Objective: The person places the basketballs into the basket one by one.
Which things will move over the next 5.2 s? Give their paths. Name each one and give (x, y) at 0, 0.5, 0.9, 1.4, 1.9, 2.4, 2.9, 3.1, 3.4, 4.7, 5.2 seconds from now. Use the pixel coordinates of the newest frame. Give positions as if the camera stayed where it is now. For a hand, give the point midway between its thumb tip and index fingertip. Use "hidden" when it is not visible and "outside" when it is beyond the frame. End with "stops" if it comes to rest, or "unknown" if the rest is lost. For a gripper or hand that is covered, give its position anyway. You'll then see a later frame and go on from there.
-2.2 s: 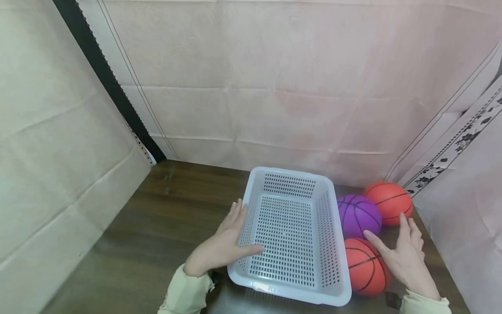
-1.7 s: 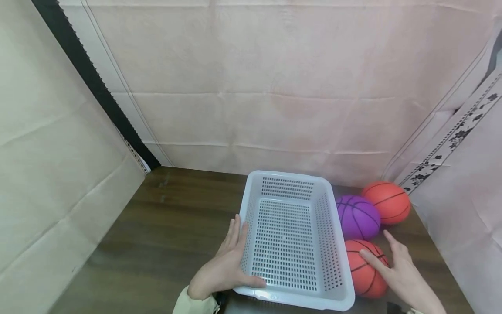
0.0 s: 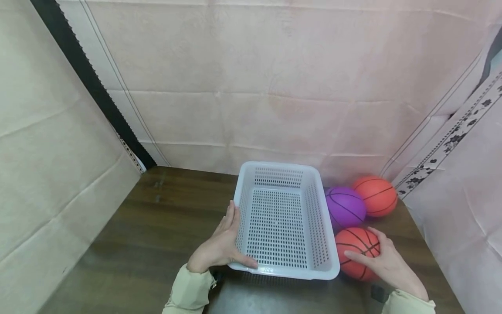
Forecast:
orange basketball: (358, 253) (364, 255) (373, 253) (377, 250) (374, 245) (371, 242) (370, 239) (368, 239) (365, 238) (357, 236) (350, 235)
right hand: (360, 239) (367, 241) (377, 240) (382, 238) (377, 232) (376, 229) (374, 228) (372, 228) (369, 227) (360, 226) (352, 227)

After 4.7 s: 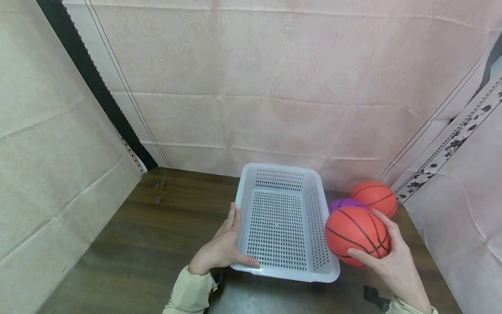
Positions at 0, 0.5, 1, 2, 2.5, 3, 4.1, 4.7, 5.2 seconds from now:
orange basketball: (358, 236) (351, 235) (343, 235) (336, 235) (330, 234) (327, 235) (319, 237) (312, 238) (311, 238)
right hand: (361, 227) (353, 228) (346, 227) (337, 227) (331, 229) (328, 229) (319, 230) (312, 231) (310, 232)

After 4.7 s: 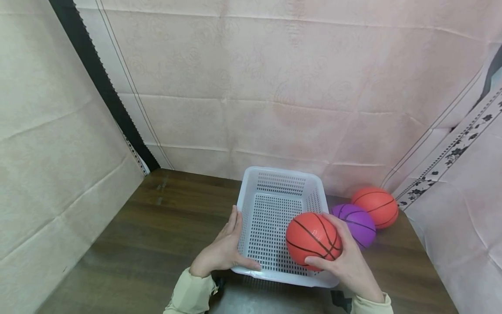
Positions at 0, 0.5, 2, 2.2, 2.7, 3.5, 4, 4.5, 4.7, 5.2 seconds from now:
orange basketball: (314, 242) (312, 241) (306, 244) (305, 244) (304, 245) (301, 246) (301, 246) (299, 247) stops
right hand: (314, 234) (312, 235) (305, 237) (304, 237) (302, 239) (298, 240) (297, 241) (295, 242) (294, 243) (291, 244)

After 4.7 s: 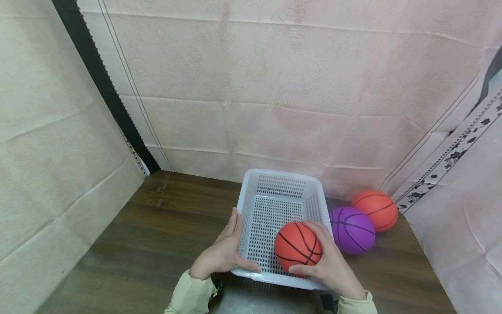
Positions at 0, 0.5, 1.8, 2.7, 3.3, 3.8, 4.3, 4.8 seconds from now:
right hand: (294, 245) (291, 246) (304, 233) (356, 226) (382, 229) (380, 230) (373, 229) unknown

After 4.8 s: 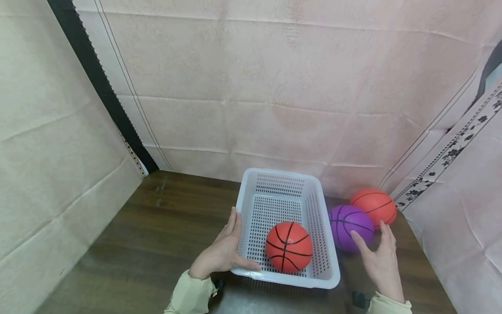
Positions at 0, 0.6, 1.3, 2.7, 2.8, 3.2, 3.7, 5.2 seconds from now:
purple basketball: (351, 229) (351, 229) (353, 243) (352, 249) (352, 249) (352, 250) (358, 246) (364, 239)

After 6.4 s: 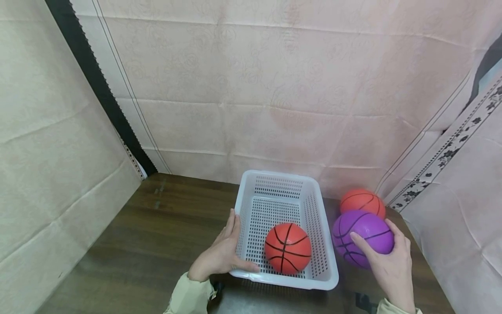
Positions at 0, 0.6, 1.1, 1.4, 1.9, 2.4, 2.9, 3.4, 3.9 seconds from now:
purple basketball: (363, 238) (362, 239) (361, 238) (360, 239) (361, 239) (360, 238) (359, 239) (355, 239) (352, 239)
right hand: (372, 228) (370, 227) (368, 227) (367, 227) (368, 227) (367, 227) (365, 227) (362, 226) (360, 226)

